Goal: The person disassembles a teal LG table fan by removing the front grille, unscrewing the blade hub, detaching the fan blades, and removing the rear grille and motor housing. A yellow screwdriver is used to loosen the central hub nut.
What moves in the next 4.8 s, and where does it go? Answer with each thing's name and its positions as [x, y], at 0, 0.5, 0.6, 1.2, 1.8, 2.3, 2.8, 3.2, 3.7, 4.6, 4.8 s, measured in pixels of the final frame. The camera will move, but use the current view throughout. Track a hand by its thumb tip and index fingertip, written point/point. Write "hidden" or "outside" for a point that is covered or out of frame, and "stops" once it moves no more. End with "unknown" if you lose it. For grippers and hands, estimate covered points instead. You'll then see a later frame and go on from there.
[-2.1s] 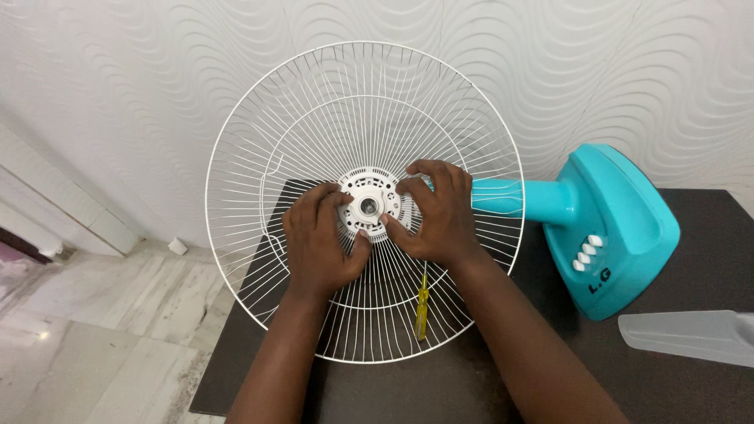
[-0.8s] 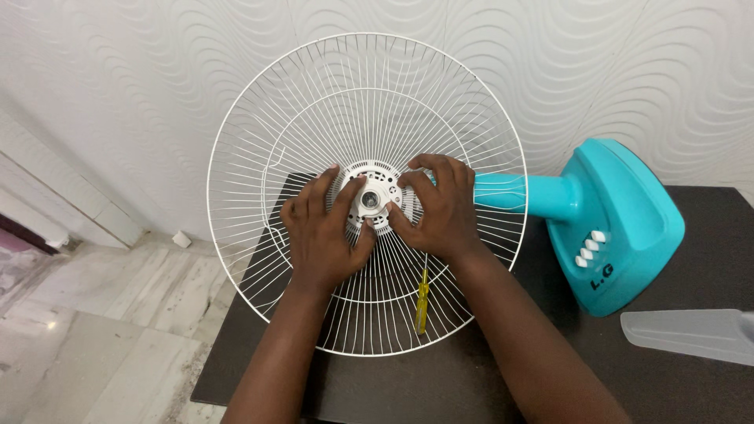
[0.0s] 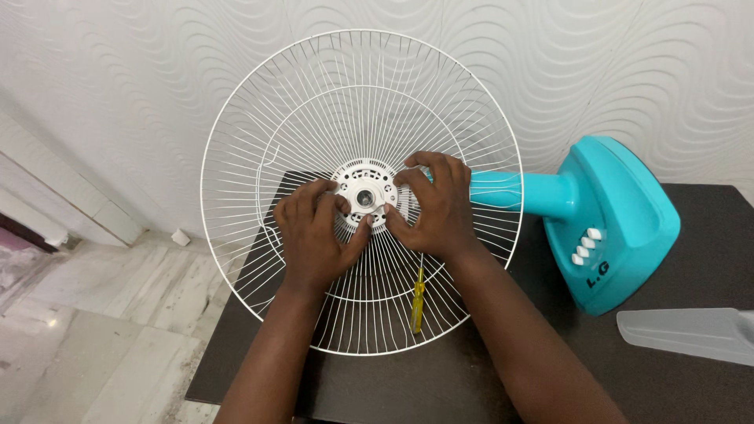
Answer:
left hand: [366, 221]/[342, 209] [370, 221]/[357, 180] [370, 221]/[353, 182] [375, 221]/[344, 208] [372, 219]/[352, 181] [377, 223]/[341, 205] [374, 220]/[359, 181] [377, 223]/[339, 190] [375, 221]/[343, 204] stops

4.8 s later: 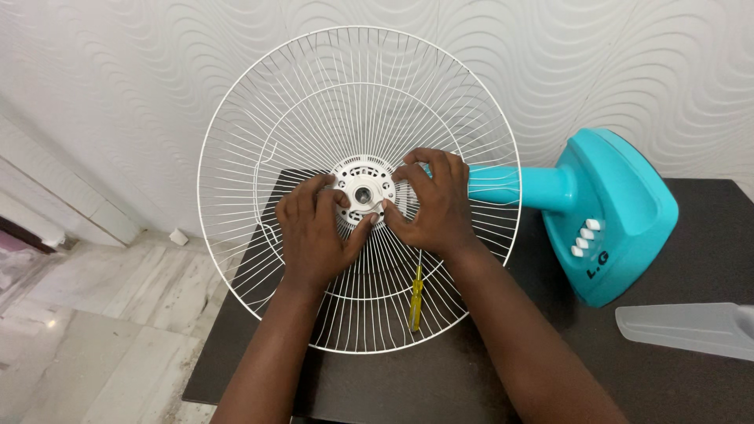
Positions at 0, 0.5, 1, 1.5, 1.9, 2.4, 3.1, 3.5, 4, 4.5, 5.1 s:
left hand: [374, 218]/[341, 202] [371, 217]/[354, 176] [374, 215]/[355, 177] [380, 216]/[344, 185] [379, 218]/[341, 196] [376, 216]/[356, 177] [375, 213]/[345, 179] [376, 214]/[352, 175] [379, 216]/[341, 184] [381, 214]/[342, 193] [379, 211]/[344, 198]
right hand: [388, 204]/[398, 177] [382, 206]/[397, 178] [384, 205]/[398, 179] [387, 193]/[400, 178] [397, 185]/[401, 176] [398, 181]/[401, 173] [388, 203]/[398, 176] [385, 205]/[399, 177] [388, 195]/[400, 175] [388, 201]/[401, 176] [385, 211]/[400, 181]

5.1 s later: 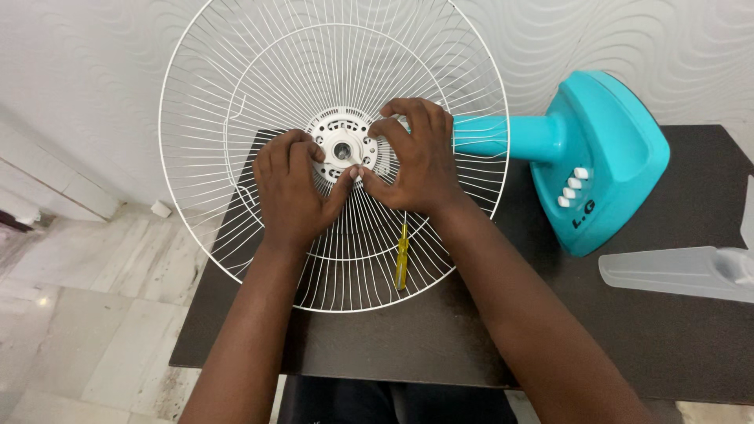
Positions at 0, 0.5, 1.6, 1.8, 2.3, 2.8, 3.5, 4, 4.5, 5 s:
left hand: [355, 169]/[317, 156] [351, 170]/[322, 148] [354, 173]/[324, 156] [352, 173]/[325, 130] [352, 174]/[317, 140] [351, 178]/[322, 173] [355, 175]/[315, 145] [355, 175]/[317, 159] [351, 172]/[323, 158] [354, 172]/[320, 136]
right hand: [362, 169]/[376, 135] [366, 158]/[375, 132] [362, 168]/[373, 134] [362, 169]/[373, 134] [364, 154]/[375, 132] [364, 167]/[375, 132] [360, 148]/[376, 132] [364, 156]/[376, 131] [364, 166]/[373, 132] [365, 146]/[378, 127]

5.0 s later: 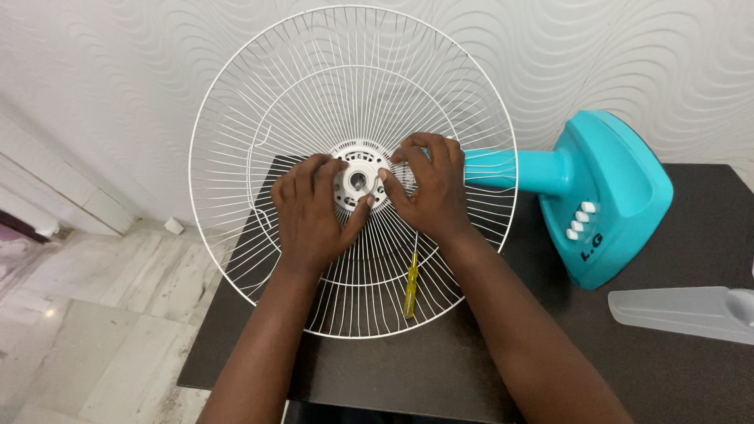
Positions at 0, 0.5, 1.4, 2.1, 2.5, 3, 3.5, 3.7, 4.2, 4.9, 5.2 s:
left hand: [369, 199]/[339, 165] [378, 204]/[336, 181] [375, 199]/[332, 169] [373, 192]/[331, 171] [375, 196]/[329, 179] [375, 193]/[331, 178] [379, 191]/[331, 181] [377, 192]/[340, 194] [369, 195]/[349, 154] [379, 187]/[339, 171] [376, 185]/[338, 173]
right hand: [381, 175]/[394, 159] [384, 181]/[395, 160] [502, 93]/[476, 137] [491, 122]/[480, 145] [498, 142]/[489, 149] [500, 164]/[493, 155] [500, 164]/[491, 150] [499, 164]/[492, 149] [497, 166]/[489, 150] [499, 166]/[492, 151] [487, 145]/[494, 168]

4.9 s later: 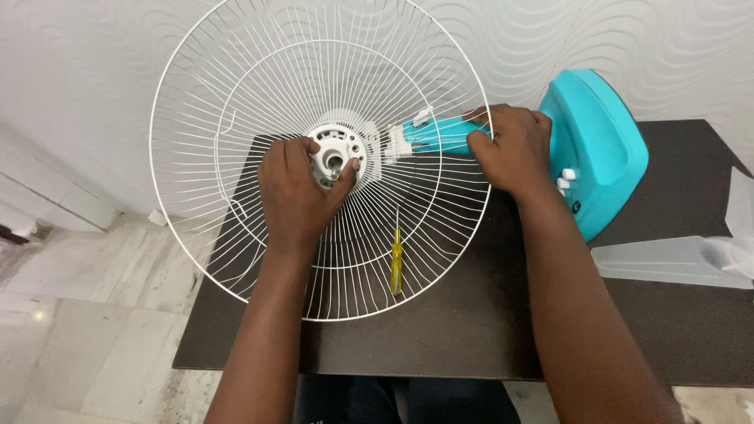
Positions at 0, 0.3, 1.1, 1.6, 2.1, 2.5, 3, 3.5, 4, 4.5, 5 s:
white wire fan grille: [329, 154] [329, 155] [332, 153] [331, 153] [329, 153] [334, 157] [339, 171] [339, 174] [336, 182] [338, 190] [340, 189]
white plastic lock nut: [333, 161] [332, 163] [333, 162] [330, 163] [331, 164] [332, 169] [333, 182] [333, 190] [334, 197] stops
teal table fan body: [527, 137] [528, 137] [531, 136] [529, 137] [519, 138] [518, 138] [514, 135] stops
left hand: [356, 165]/[313, 151] [354, 163]/[313, 154] [346, 158]/[323, 143] [346, 161]/[332, 162] [348, 171]/[332, 164] [357, 185]/[319, 148] [361, 186]/[328, 168] [360, 191]/[330, 172] [359, 189]/[326, 184] [358, 195]/[330, 195] [359, 196]/[332, 189]
right hand: [477, 134]/[470, 119] [464, 112]/[474, 136] [473, 109]/[488, 115] [458, 164]/[457, 118] [457, 145]/[455, 113] [462, 140]/[457, 118] [464, 129]/[458, 111] [458, 140]/[456, 112] [461, 144]/[456, 113] [459, 136]/[453, 114] [457, 145]/[451, 114]

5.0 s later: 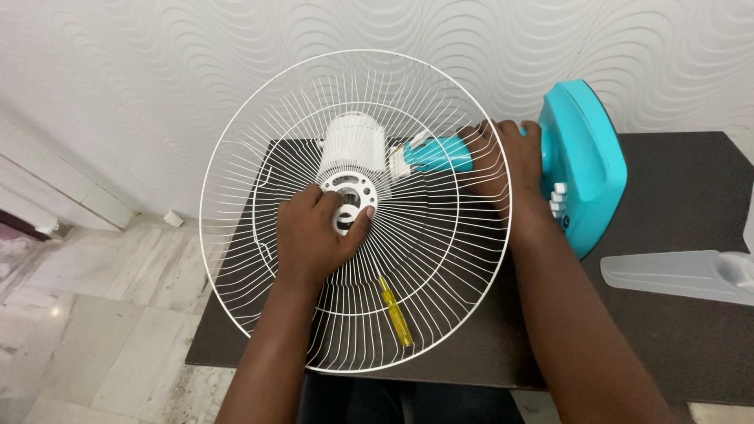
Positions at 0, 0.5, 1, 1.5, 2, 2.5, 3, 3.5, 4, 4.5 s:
white wire fan grille: [351, 205] [351, 203] [353, 204] [350, 208] [353, 220] [353, 215] [351, 187] [364, 182] [358, 185] [365, 184]
white plastic lock nut: [346, 217] [345, 217] [347, 218] [366, 213] [385, 209] [405, 197] [413, 185] [419, 186] [437, 202] [445, 212]
left hand: [369, 212]/[343, 205] [370, 211]/[342, 207] [372, 214]/[345, 207] [381, 227]/[363, 187] [388, 241]/[387, 188] [388, 226]/[360, 175] [378, 193]/[357, 137] [397, 220]/[384, 188] [414, 231]/[402, 198] [430, 231]/[423, 203]
right hand: [466, 162]/[461, 132] [475, 130]/[488, 110] [463, 146]/[487, 102] [385, 236]/[379, 203] [396, 249]/[384, 224] [403, 239]/[400, 211] [405, 233]/[407, 200] [410, 235]/[413, 199] [429, 226]/[432, 203] [440, 236]/[442, 222]

